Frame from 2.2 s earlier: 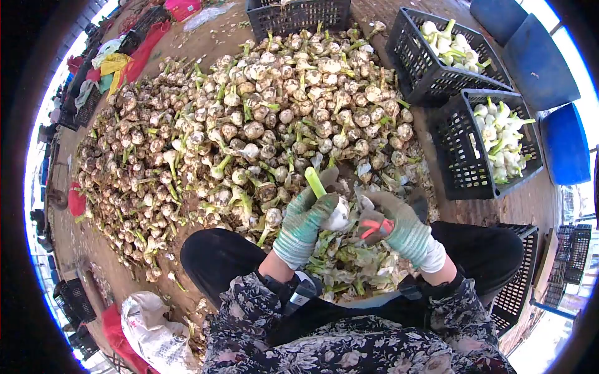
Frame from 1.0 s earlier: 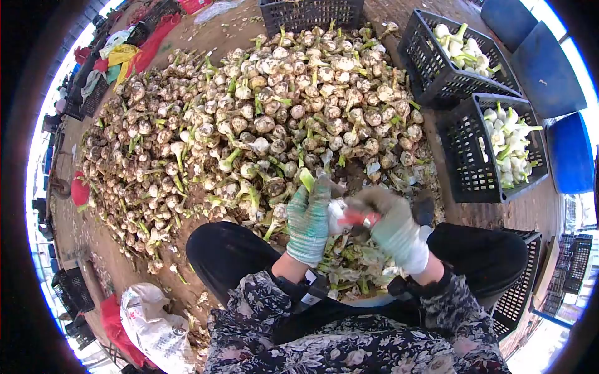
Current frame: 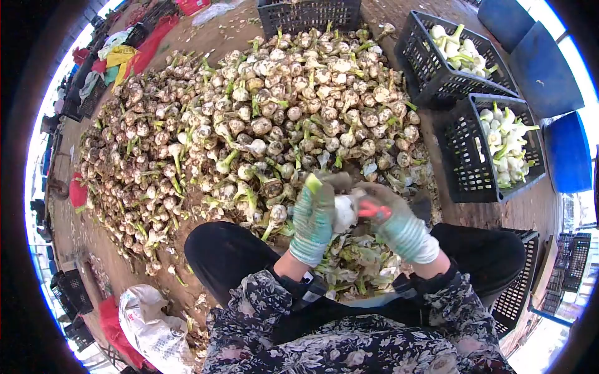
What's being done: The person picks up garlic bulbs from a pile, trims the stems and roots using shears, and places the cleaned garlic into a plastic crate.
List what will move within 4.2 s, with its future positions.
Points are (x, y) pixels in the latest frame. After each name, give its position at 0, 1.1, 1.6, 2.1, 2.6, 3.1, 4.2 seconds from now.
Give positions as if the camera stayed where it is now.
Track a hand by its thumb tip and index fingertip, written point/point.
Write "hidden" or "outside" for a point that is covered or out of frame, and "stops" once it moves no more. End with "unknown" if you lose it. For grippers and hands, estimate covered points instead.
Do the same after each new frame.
red-handled shears: (370, 209) (354, 198) (340, 208) (458, 116) (345, 128) (363, 177) (355, 197)
garlic bulb with green stem: (341, 211) (324, 202) (320, 194) (430, 90) hidden hidden hidden
garlic bulb with green stem: hidden hidden hidden hidden (328, 138) (328, 174) (326, 184)
left hand: (328, 184)/(340, 184) (310, 183)/(308, 162) (297, 178)/(315, 168) (287, 165)/(297, 159) (307, 169)/(313, 169) (336, 179)/(311, 154) (328, 183)/(325, 164)
right hand: (359, 209)/(360, 191) (361, 201)/(361, 197) (356, 193)/(354, 180) (430, 108)/(411, 98) (341, 129)/(342, 122) (341, 187)/(345, 164) (354, 193)/(350, 173)

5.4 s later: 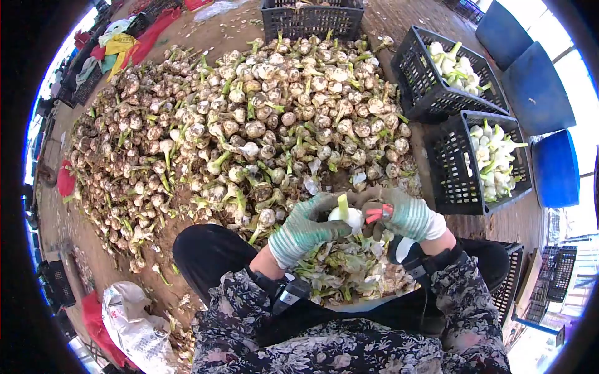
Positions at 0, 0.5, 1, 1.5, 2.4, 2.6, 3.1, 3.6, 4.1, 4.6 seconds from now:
red-handled shears: (376, 214) (367, 214) (364, 207) (345, 221) (345, 235) (326, 271) (466, 189) (348, 159) (402, 194) (363, 203)
garlic bulb with green stem: (345, 219) (343, 214) (329, 202) (319, 219) (314, 213) (299, 202) hidden hidden hidden hidden
garlic bulb with green stem: hidden hidden hidden hidden hidden hidden hidden (332, 165) (342, 203) (333, 199)
left hand: (348, 234)/(350, 198) (344, 225)/(341, 189) (324, 190)/(333, 183) (311, 201)/(328, 197) (306, 191)/(321, 169) (290, 183)/(302, 162) (267, 170)/(273, 162) (282, 172)/(284, 167) (345, 213)/(343, 184) (349, 220)/(327, 181)
right hand: (364, 212)/(356, 207) (365, 215)/(364, 200) (352, 206)/(346, 195) (345, 225)/(335, 213) (346, 222)/(344, 185) (329, 270)/(325, 242) (442, 178)/(421, 148) (348, 164)/(346, 159) (389, 193)/(376, 176) (363, 202)/(358, 183)

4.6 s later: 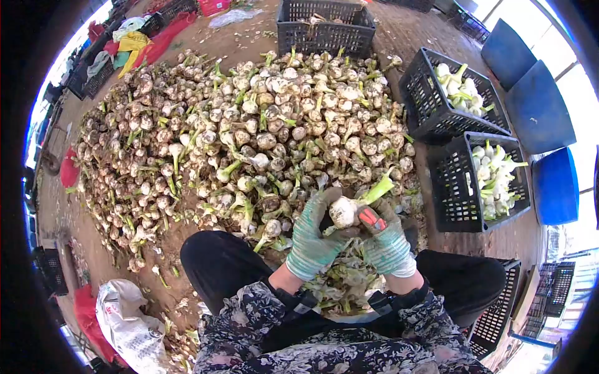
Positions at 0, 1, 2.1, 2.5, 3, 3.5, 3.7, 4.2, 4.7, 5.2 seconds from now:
red-handled shears: (371, 218) (372, 233) (404, 219) (384, 226) (393, 224) (391, 229) (384, 235) (387, 230) (384, 238) (399, 231)
garlic bulb with green stem: (344, 212) (343, 212) (362, 229) (360, 214) (357, 211) (357, 222) (362, 229) (361, 230) (358, 229) (364, 235)
left hand: (359, 233)/(340, 196) (331, 200)/(348, 204) (358, 226)/(367, 209) (364, 229)/(358, 198) (358, 229)/(352, 192) (364, 241)/(359, 197) (371, 248)/(367, 204) (367, 251)/(364, 211) stops
right hand: (372, 216)/(367, 198) (374, 232)/(370, 209) (395, 226)/(390, 205) (385, 226)/(380, 209) (398, 221)/(383, 205) (389, 231)/(392, 217) (378, 228)/(375, 214) (383, 230)/(378, 221) (381, 232)/(377, 219) (390, 226)/(381, 212)

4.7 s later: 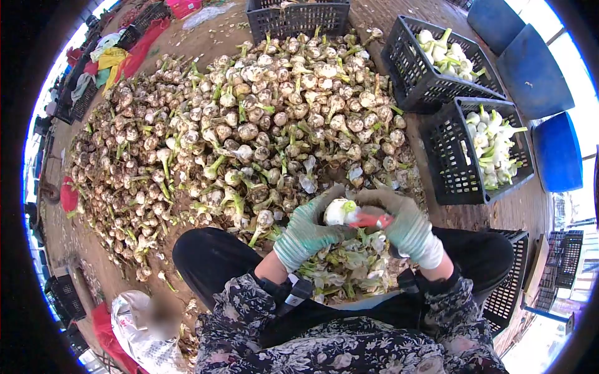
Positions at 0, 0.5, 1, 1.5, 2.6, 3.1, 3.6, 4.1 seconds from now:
red-handled shears: (369, 221) (385, 212) (364, 209) (353, 219) (346, 211) (341, 229) (358, 200) (353, 204)
garlic bulb with green stem: (340, 213) (346, 219) (316, 214) (319, 223) (316, 218) (312, 219) (313, 217) (307, 217)
left hand: (352, 235)/(344, 191) (348, 240)/(346, 189) (292, 183)/(317, 175) (291, 186)/(320, 177) (298, 180)/(310, 173) (292, 184)/(306, 177) (296, 187)/(304, 179) (287, 180)/(304, 189)
right hand: (365, 214)/(360, 201) (373, 208)/(363, 192) (361, 202)/(354, 194) (349, 220)/(339, 208) (338, 212)/(333, 198) (332, 225)/(330, 213) (342, 204)/(339, 196) (348, 209)/(345, 193)

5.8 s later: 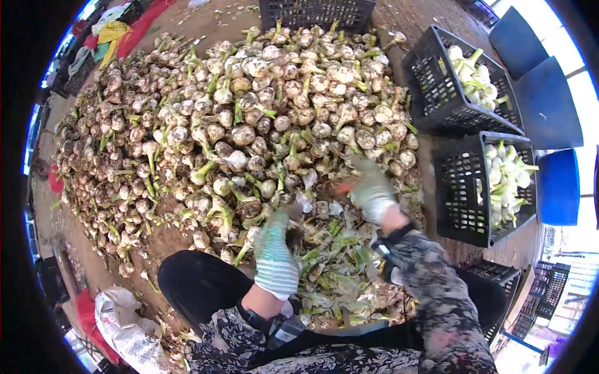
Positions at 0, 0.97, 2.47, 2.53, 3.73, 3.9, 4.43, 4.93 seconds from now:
red-handled shears: (344, 188) (373, 241) (386, 264) (386, 268) (375, 289) (384, 258) (338, 291) (356, 264)
garlic bulb with green stem: hidden (330, 246) (343, 273) (343, 274) (339, 272) (336, 280) (314, 262) (293, 268)
left hand: (282, 214)/(295, 210) (345, 272)/(321, 227) (340, 289)/(350, 248) (340, 288)/(351, 250) (342, 272)/(345, 247) (339, 277)/(342, 253) (323, 246)/(326, 231) (276, 241)/(312, 209)
right hand: (359, 172)/(359, 161) (343, 252)/(353, 225) (380, 270)/(370, 244) (389, 273)/(377, 246) (376, 284)/(376, 262) (390, 262)/(379, 248) (336, 281)/(340, 258) (349, 272)/(352, 232)

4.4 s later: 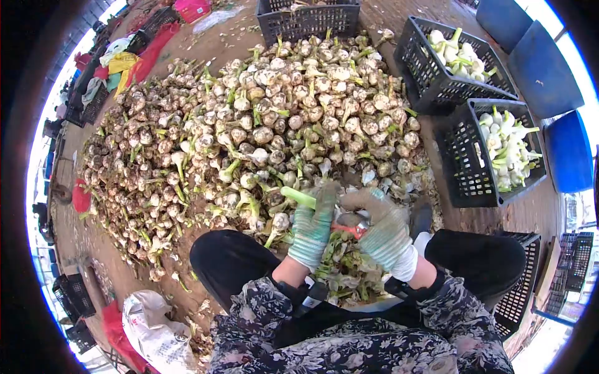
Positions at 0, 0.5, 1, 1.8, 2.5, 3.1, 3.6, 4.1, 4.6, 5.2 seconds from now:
red-handled shears: (348, 229) (364, 212) (344, 235) (339, 228) (339, 232) (348, 206) (360, 217) (381, 209) (377, 207) (357, 230)
garlic bulb with green stem: (328, 211) (309, 211) (324, 216) (313, 207) (319, 210) hidden hidden hidden hidden hidden
garlic bulb with green stem: hidden hidden hidden hidden hidden hidden (353, 220) (351, 207) (345, 202) (338, 206)
left hand: (332, 193)/(335, 185) (293, 185)/(320, 163) (318, 189)/(327, 182) (293, 182)/(301, 187) (291, 177)/(306, 186) (273, 175)/(284, 173) (290, 179)/(296, 176) (350, 215)/(349, 187) (359, 223)/(334, 183) (309, 189)/(342, 189)
right hand: (345, 219)/(346, 198) (357, 217)/(358, 187) (338, 230)/(345, 198) (338, 220)/(341, 199) (333, 237)/(325, 224) (343, 207)/(350, 187) (358, 221)/(355, 220) (382, 199)/(375, 182) (374, 206)/(376, 185) (357, 219)/(362, 198)

